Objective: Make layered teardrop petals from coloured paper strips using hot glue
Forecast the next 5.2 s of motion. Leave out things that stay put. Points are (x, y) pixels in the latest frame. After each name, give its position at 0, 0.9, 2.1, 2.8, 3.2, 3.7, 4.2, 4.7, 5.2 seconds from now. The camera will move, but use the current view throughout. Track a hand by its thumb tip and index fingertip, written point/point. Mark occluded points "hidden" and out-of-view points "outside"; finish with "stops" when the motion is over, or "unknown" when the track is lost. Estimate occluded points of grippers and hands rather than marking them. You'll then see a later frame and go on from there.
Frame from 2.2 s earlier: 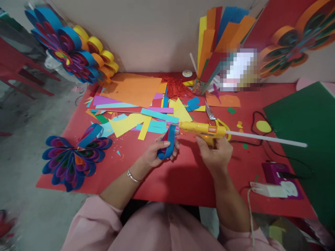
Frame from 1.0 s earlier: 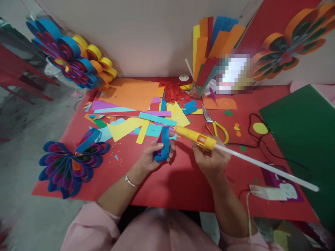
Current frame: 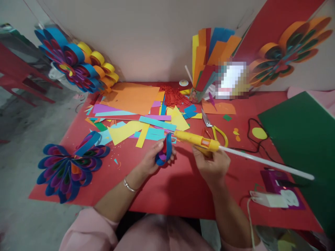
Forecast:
yellow hot glue gun: (202, 142) (203, 136) (204, 136) (198, 140) (199, 138) (198, 139) (201, 136) (203, 135) (199, 137)
blue layered paper teardrop petal: (165, 151) (160, 141) (165, 145) (169, 151) (170, 152) (169, 152) (170, 151) (159, 151) (161, 154)
left hand: (163, 142)/(174, 142) (169, 145)/(163, 137) (169, 147)/(165, 137) (168, 147)/(167, 138) (169, 147)/(170, 141) (168, 147)/(169, 141) (168, 148)/(170, 139) (161, 135)/(169, 140) (163, 139)/(170, 145)
right hand: (193, 145)/(198, 148) (193, 143)/(197, 142) (193, 142)/(197, 142) (190, 147)/(193, 146) (190, 146)/(194, 145) (190, 146)/(193, 146) (192, 143)/(196, 144) (194, 142)/(198, 142) (185, 144)/(196, 144)

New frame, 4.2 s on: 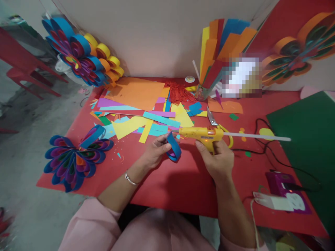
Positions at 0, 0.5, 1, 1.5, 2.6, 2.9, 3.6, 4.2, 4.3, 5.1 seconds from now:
blue layered paper teardrop petal: (174, 147) (163, 147) (164, 150) stops
left hand: (172, 145)/(174, 136) (165, 131)/(173, 136) (167, 135)/(173, 142) (169, 135)/(173, 141) (171, 135)/(171, 139) unknown
right hand: (196, 141)/(200, 142) (198, 139)/(203, 140) (189, 141)/(200, 142) (197, 141)/(206, 135) (202, 143)/(207, 138) (204, 143)/(207, 138) (205, 145)/(208, 145) stops

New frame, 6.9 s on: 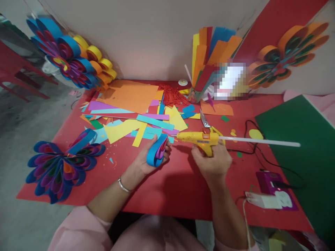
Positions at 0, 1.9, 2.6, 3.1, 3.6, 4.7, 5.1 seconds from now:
blue layered paper teardrop petal: (158, 151) (160, 156) stops
left hand: (158, 136)/(166, 139) (163, 141)/(169, 146) (167, 141)/(170, 145) (164, 142)/(167, 145) (164, 142)/(167, 146) stops
right hand: (198, 144)/(202, 144) (196, 145)/(200, 147) (194, 146)/(198, 151) (195, 146)/(200, 154) stops

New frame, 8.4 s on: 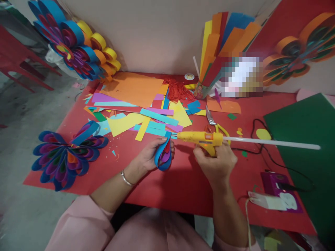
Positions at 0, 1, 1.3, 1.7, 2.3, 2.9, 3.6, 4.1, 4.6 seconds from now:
yellow hot glue gun: (205, 139) (206, 140) (205, 140) (206, 140) (208, 139) (210, 138) (208, 138) (213, 129) (218, 131)
left hand: (168, 139)/(170, 144) (168, 138)/(170, 145) (168, 138)/(170, 145) (168, 139)/(171, 145) (169, 139)/(171, 147) (168, 139)/(171, 147) (169, 140)/(170, 146) (171, 139)/(169, 143) (174, 142)/(167, 142)
right hand: (203, 147)/(206, 151) (204, 147)/(206, 150) (203, 147)/(207, 152) (203, 147)/(207, 151) (205, 145)/(207, 150) (204, 145)/(208, 153) (200, 143)/(206, 152) (205, 136)/(216, 146) (216, 136)/(222, 139)

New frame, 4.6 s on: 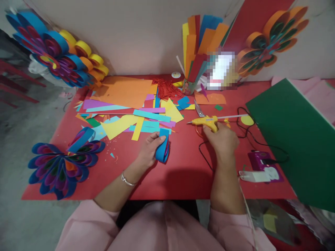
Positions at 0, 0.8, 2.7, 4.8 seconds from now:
blue layered paper teardrop petal: (163, 147) (167, 148) (171, 153) (168, 152)
left hand: (167, 136)/(162, 137) (169, 138)/(165, 138) (172, 142)/(165, 143) (170, 138)/(162, 139)
right hand: (206, 127)/(212, 129) (171, 141)/(171, 134) (168, 145)/(171, 140) (168, 140)/(172, 142)

